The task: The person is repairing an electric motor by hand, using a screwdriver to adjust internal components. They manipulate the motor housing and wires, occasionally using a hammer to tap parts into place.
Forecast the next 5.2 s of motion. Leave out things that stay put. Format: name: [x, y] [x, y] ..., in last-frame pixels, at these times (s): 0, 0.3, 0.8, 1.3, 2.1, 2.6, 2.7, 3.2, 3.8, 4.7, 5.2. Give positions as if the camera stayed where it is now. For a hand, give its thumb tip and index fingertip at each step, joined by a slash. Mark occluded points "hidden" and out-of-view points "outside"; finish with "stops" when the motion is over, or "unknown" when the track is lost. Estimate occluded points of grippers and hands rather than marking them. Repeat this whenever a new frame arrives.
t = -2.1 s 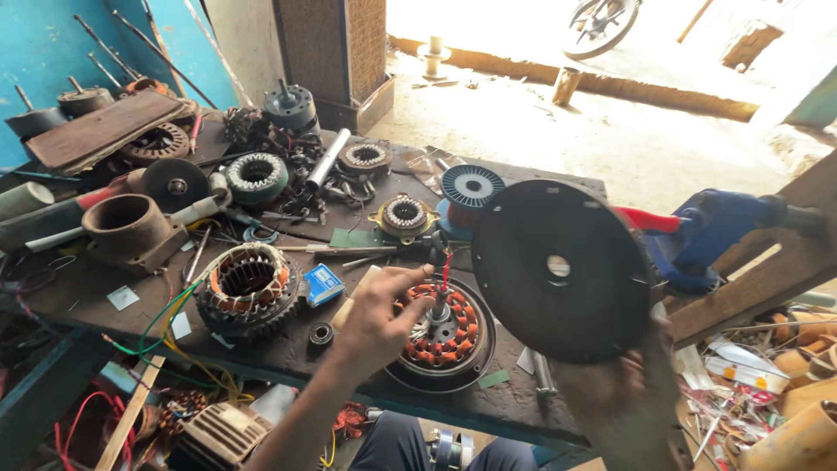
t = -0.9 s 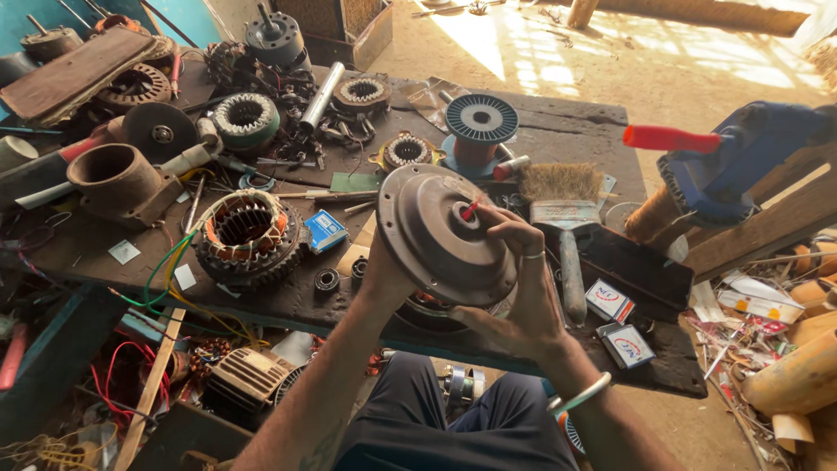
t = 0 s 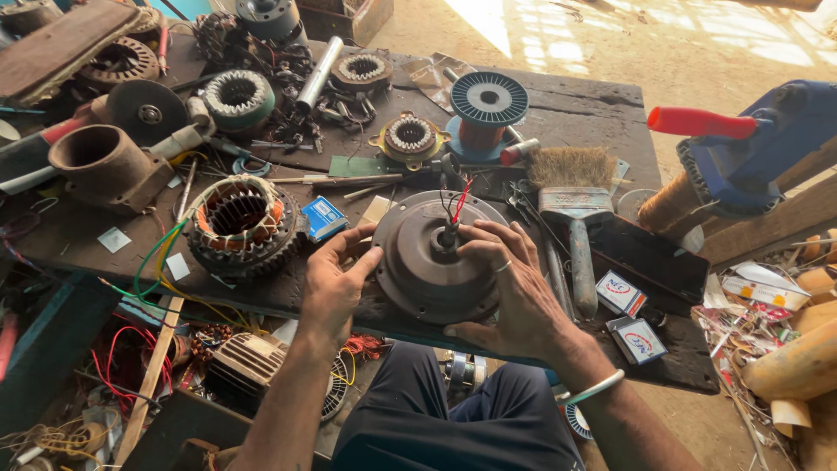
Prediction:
round dark metal motor cover: [442, 256] [442, 254] [452, 260] [448, 263] [441, 255] [439, 251] [437, 254] [445, 252] [447, 249] [487, 256] [508, 300]
motor body with copper windings, shaft and red wires: [443, 262] [443, 262] [443, 262] [450, 266] [430, 264] [418, 265] [416, 268] [429, 262] [436, 257] [496, 249] [523, 255]
left hand: [379, 250]/[378, 227] [384, 242]/[376, 228] [405, 239]/[387, 224] [409, 240]/[385, 218] [354, 279]/[371, 261] [362, 319]/[371, 290] [363, 323]/[371, 292] [378, 328]/[369, 300] [399, 281]/[375, 267] [419, 215]/[428, 182] [411, 251]/[444, 230]
right hand: [451, 334]/[462, 246] [455, 335]/[462, 241] [507, 219]/[500, 205] [498, 225]/[500, 204] [491, 211]/[484, 195] [489, 208]/[479, 200] [490, 212]/[480, 202] [482, 212]/[482, 201] [446, 196]/[438, 179] [569, 191]/[530, 216] [629, 288]/[574, 263]

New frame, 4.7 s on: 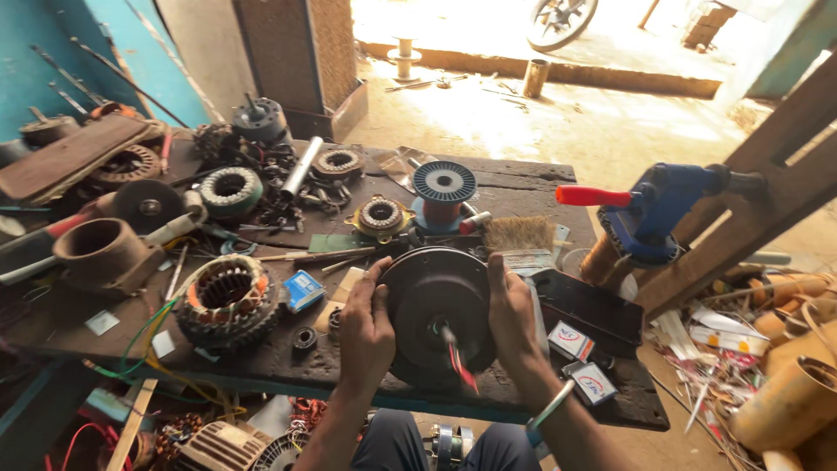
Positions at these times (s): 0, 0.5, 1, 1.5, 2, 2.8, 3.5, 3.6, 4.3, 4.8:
round dark metal motor cover: [441, 321] [454, 354] [453, 370] [462, 375] [472, 380] [470, 374] [474, 373] [469, 369] [427, 371] [428, 367]
motor body with copper windings, shaft and red wires: [441, 311] [454, 317] [453, 340] [463, 342] [472, 348] [471, 344] [475, 342] [470, 337] [431, 378] [431, 392]
left hand: [380, 288]/[386, 262] [367, 315]/[398, 299] [356, 320]/[396, 327] [359, 324]/[402, 328] [376, 317]/[414, 329] [377, 317]/[410, 335] [381, 314]/[409, 333] [377, 314]/[407, 332] [369, 305]/[375, 338] [369, 312]/[374, 337]
right hand: [500, 262]/[477, 285] [549, 336]/[513, 321] [557, 341]/[517, 345] [566, 344]/[526, 354] [572, 345]/[532, 352] [574, 342]/[536, 358] [574, 340]/[536, 358] [570, 335]/[533, 355] [476, 297]/[484, 334] [467, 312]/[472, 345]

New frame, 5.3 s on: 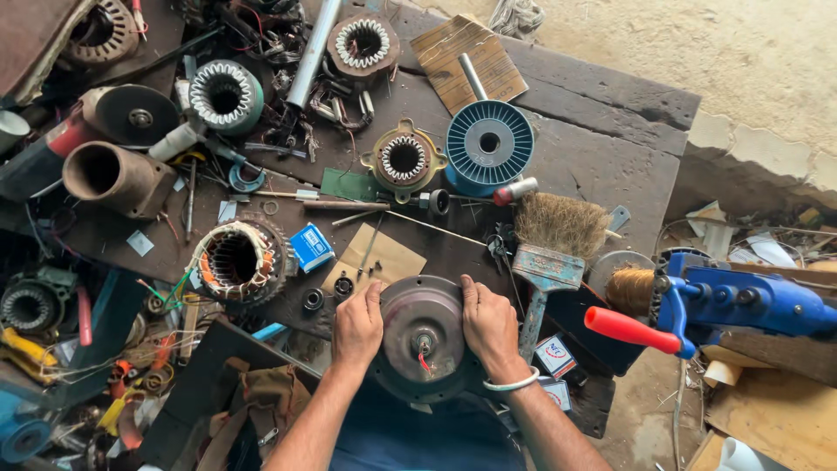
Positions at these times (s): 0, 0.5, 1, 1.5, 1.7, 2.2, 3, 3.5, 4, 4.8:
left hand: [375, 284]/[382, 288] [375, 284]/[383, 289] [390, 295]/[382, 298] [402, 290]/[386, 299] [405, 290]/[387, 298] [407, 289]/[387, 297] [394, 289]/[387, 299] [393, 289]/[387, 299] [392, 293]/[387, 301] [394, 296]/[389, 306]
right hand: [467, 279]/[468, 297] [455, 287]/[466, 292] [448, 293]/[463, 289] [450, 293]/[460, 293] [449, 293]/[460, 293] [451, 298]/[458, 292] [451, 297]/[458, 290] [454, 297]/[457, 291] [456, 299]/[456, 293] [461, 305]/[461, 300]

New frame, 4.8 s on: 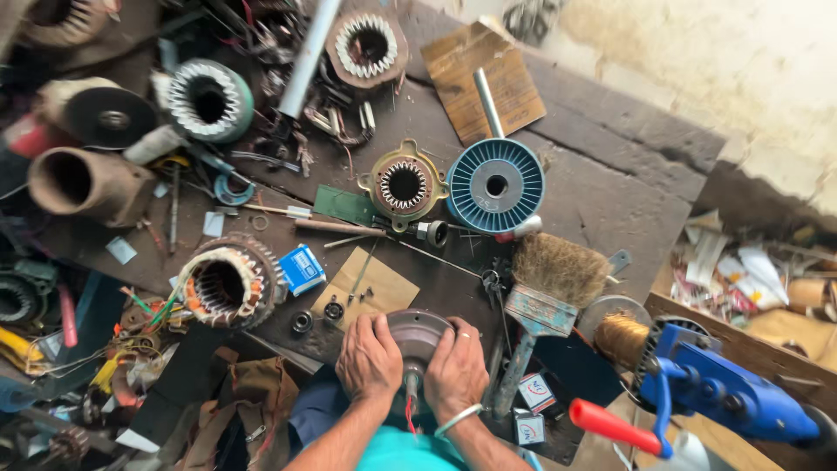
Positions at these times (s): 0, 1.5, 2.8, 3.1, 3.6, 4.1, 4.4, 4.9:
round dark metal motor cover: [415, 360] [417, 351] [420, 340] [421, 337] [419, 335] [421, 337] [429, 341] [424, 334]
motor body with copper windings, shaft and red wires: [413, 372] [417, 355] [421, 351] [422, 349] [420, 338] [421, 337] stops
left hand: [381, 312]/[376, 318] [379, 297]/[374, 302] [381, 299]/[380, 303] [382, 300]/[379, 304] [377, 289]/[375, 292] [371, 292]/[371, 300] [373, 292]/[372, 294] [376, 287]/[376, 290]
right hand: [450, 329]/[450, 318] [449, 306]/[449, 296] [450, 299]/[449, 291] [451, 301]/[448, 291] [448, 292]/[448, 283] [432, 280]/[443, 268] [381, 270]/[379, 251] [412, 250]/[408, 236]

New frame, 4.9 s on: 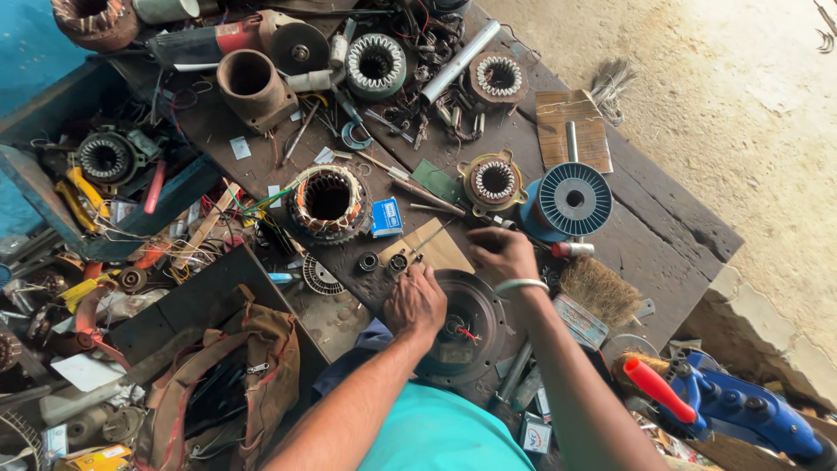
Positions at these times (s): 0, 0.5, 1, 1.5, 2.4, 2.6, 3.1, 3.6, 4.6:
right hand: [471, 249]/[470, 238] [472, 284]/[468, 273] [472, 284]/[464, 271] [471, 279]/[469, 272] [472, 275]/[468, 271] [471, 279]/[468, 269] [485, 277]/[483, 264] [483, 284]/[483, 272] [478, 286]/[477, 274]

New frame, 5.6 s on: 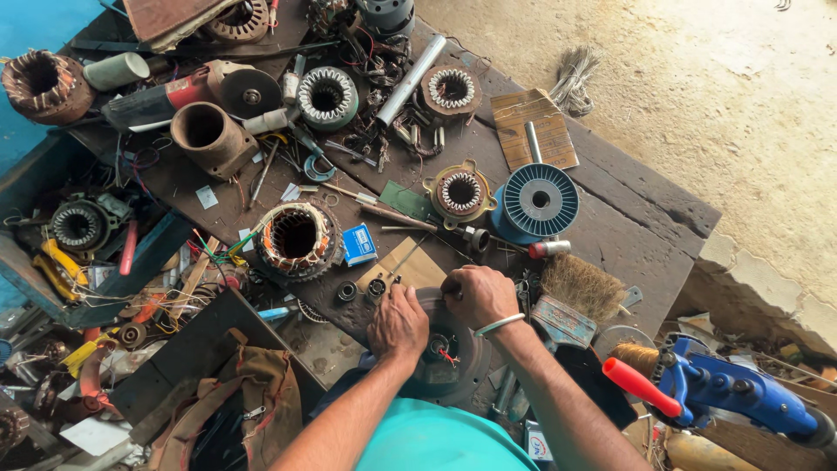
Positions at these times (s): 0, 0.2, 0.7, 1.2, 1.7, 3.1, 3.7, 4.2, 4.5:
left hand: [412, 287]/[405, 297] [412, 288]/[406, 297] [412, 287]/[405, 297] [412, 287]/[406, 298] [412, 288]/[405, 298] [415, 287]/[406, 294] [427, 288]/[417, 287] [434, 287]/[425, 285] [433, 286]/[425, 286]

